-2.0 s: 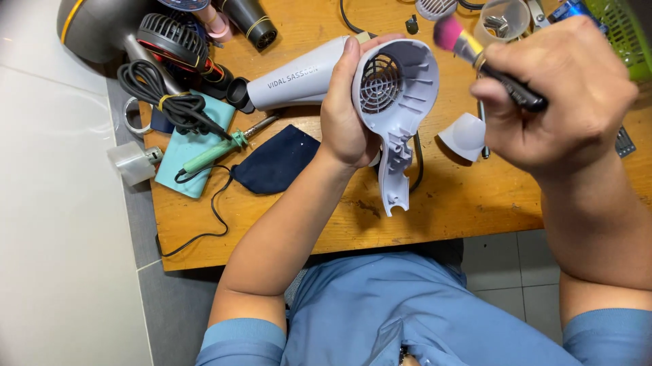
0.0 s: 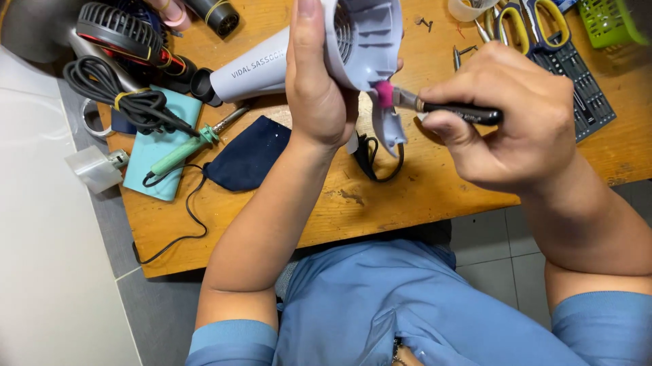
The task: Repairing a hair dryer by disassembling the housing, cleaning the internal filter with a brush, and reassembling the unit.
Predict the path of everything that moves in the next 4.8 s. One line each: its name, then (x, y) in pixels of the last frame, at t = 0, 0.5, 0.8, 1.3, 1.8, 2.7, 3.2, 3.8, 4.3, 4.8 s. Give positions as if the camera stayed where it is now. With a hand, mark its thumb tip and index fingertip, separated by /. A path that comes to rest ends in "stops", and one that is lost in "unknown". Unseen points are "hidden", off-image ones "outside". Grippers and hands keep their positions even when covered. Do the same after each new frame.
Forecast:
lavender rear housing shell with grille: (367, 49) (309, 77) (278, 92) (348, 105) (401, 41) (398, 4) (398, 9) (345, 30) (353, 27) (358, 29)
pink-bristled brush with black handle: (436, 106) (457, 84) (455, 69) (459, 60) stops
lavender Vidal Sassoon hair dryer body: (260, 67) (260, 67) (260, 67) (260, 67) (260, 67) (260, 67) (260, 67) (277, 58) (274, 69) (268, 53)
right hand: (423, 122)/(423, 103) (459, 80)/(454, 79) (455, 73)/(446, 61) (400, 126)/(382, 154) (402, 56)/(402, 62) (403, 68)/(399, 66) (398, 65)/(397, 69) (355, 80)/(361, 67) (356, 82)/(359, 68) (370, 88)/(357, 64)

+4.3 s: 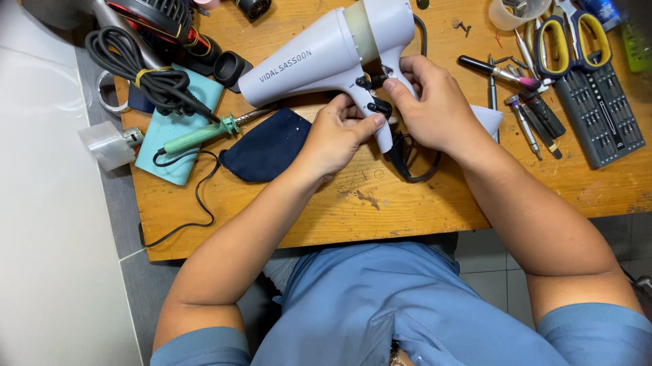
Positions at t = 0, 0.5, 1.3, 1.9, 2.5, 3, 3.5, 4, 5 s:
lavender rear housing shell with grille: (391, 26) (401, 30) (404, 31) (396, 57) (400, 69) (401, 73) (411, 64) (407, 66) (420, 77)
lavender Vidal Sassoon hair dryer body: (309, 63) (311, 49) (306, 37) (307, 53) (318, 60) (319, 64) (315, 59) (314, 61) (323, 61)
left hand: (382, 118)/(374, 98) (389, 123)/(377, 101) (386, 120)/(381, 88) (386, 129)/(372, 75) (398, 162)/(364, 80) (397, 164)/(364, 82) (399, 162)/(367, 77) (399, 163)/(363, 78) (394, 168)/(384, 83)
right hand: (388, 84)/(391, 70) (406, 93)/(393, 66) (402, 90)/(407, 59) (409, 82)/(407, 70) (412, 82)/(412, 68) (413, 83)/(412, 68) (425, 81)/(423, 64) (422, 80)/(419, 63) (429, 50)/(425, 89)

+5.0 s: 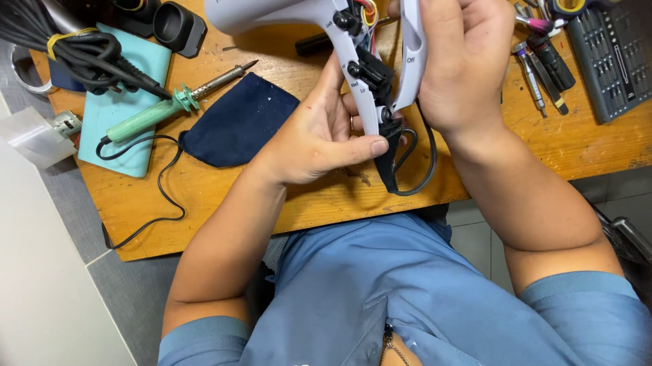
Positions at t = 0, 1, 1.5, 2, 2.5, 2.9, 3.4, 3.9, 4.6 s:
lavender rear housing shell with grille: (411, 25) (415, 30) (392, 24) outside outside outside outside outside (470, 44)
lavender Vidal Sassoon hair dryer body: (285, 10) (265, 19) (273, 15) outside outside outside outside outside (312, 8)
left hand: (383, 142)/(365, 36) (384, 137)/(347, 31) (386, 136)/(352, 29) (385, 140)/(353, 32) (381, 133)/(353, 33) (377, 123)/(352, 40) (381, 125)/(368, 59) (377, 130)/(349, 68) (392, 149)/(357, 104)
right hand: outside/(417, 41) (442, 4)/(431, 45) (413, 23)/(390, 15) (396, 39)/(397, 48) (388, 46)/(390, 56) (387, 47)/(392, 76) (383, 66)/(381, 59) (365, 92)/(381, 81) (415, 105)/outside

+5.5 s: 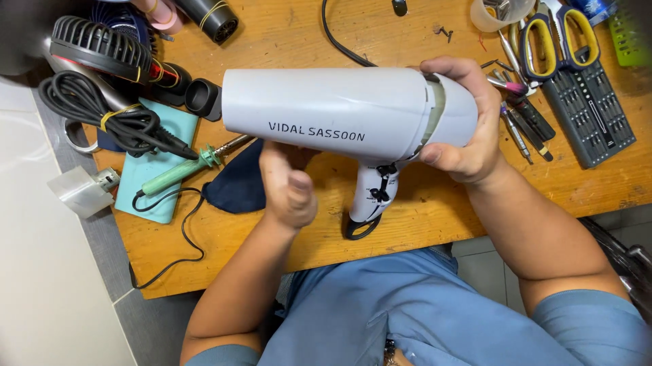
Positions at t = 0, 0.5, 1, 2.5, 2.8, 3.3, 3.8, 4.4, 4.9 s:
lavender rear housing shell with grille: (451, 117) (440, 122) (437, 128) (412, 124) (412, 126) (411, 128) (447, 184) (481, 281) (464, 310)
lavender Vidal Sassoon hair dryer body: (331, 110) (323, 124) (324, 121) (336, 127) (336, 130) (326, 132) (322, 180) (327, 291) (318, 323)
left hand: (307, 172)/(301, 119) (286, 157)/(225, 87) (283, 151)/(241, 93) (276, 105)/(289, 109) (277, 108)/(290, 112) (250, 118)/(265, 112) (226, 197)/(226, 137) outside/(231, 268) outside/(237, 318)
right hand: (427, 151)/(429, 67) (421, 159)/(416, 79) (412, 172)/(416, 88) (423, 101)/(391, 90) (420, 106)/(391, 88) (398, 145)/(393, 88) (414, 254)/(456, 144) (443, 356)/(464, 223) outside/(445, 261)

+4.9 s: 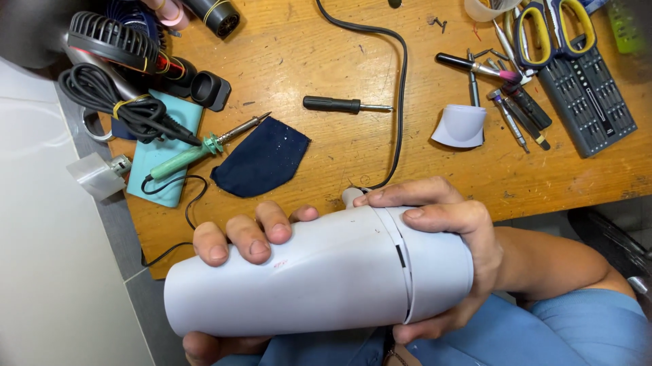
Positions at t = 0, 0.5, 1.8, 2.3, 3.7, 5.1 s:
lavender rear housing shell with grille: (438, 269) (443, 273) (385, 236) (376, 219) (351, 143) (285, 103)
lavender Vidal Sassoon hair dryer body: (297, 274) (300, 279) (308, 217) (302, 207) (304, 182) (276, 175)
left hand: (190, 342)/(221, 263) (190, 348)/(220, 270) (319, 210)/(327, 184) (325, 228)/(318, 166) (341, 221)/(309, 107) (281, 180)/(245, 83)
right hand: (405, 337)/(418, 220) (405, 337)/(421, 225) (368, 292)/(365, 210) (366, 281)/(351, 188) (354, 207)/(317, 108) (397, 140)/(384, 88)

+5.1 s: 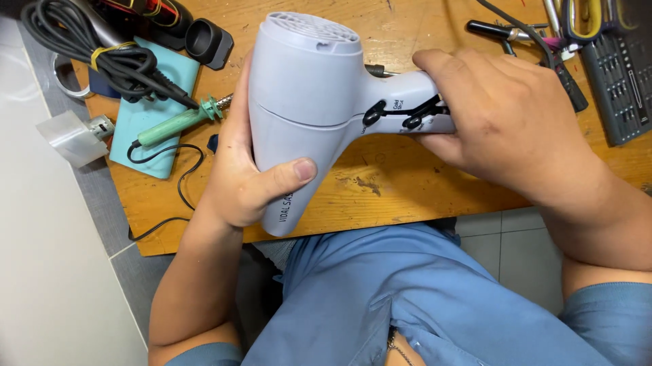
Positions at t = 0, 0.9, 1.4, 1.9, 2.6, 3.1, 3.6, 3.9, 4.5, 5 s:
lavender rear housing shell with grille: (311, 73) (279, 81) (315, 75) (303, 73) (299, 76) (301, 81) (298, 80) (295, 86) (298, 79) (294, 66)
lavender Vidal Sassoon hair dryer body: (295, 158) (278, 159) (304, 135) (293, 127) (290, 129) (290, 133) (291, 135) (288, 142) (284, 141) (287, 129)
left hand: (309, 166)/(265, 46) (268, 165)/(271, 104) (336, 160)/(259, 76) (406, 144)/(415, 70) (418, 138)/(408, 89) (414, 136)/(411, 93) (394, 138)/(395, 78) (399, 135)/(396, 83) (345, 136)/(339, 95) (341, 103)/(343, 82)
right hand: (428, 124)/(425, 63) (433, 146)/(448, 85) (414, 142)/(429, 86) (419, 139)/(435, 106) (427, 136)/(433, 115) (421, 135)/(438, 122) (421, 132)/(442, 115) (410, 129)/(415, 92) (401, 135)/(412, 100) (383, 131)/(399, 82)

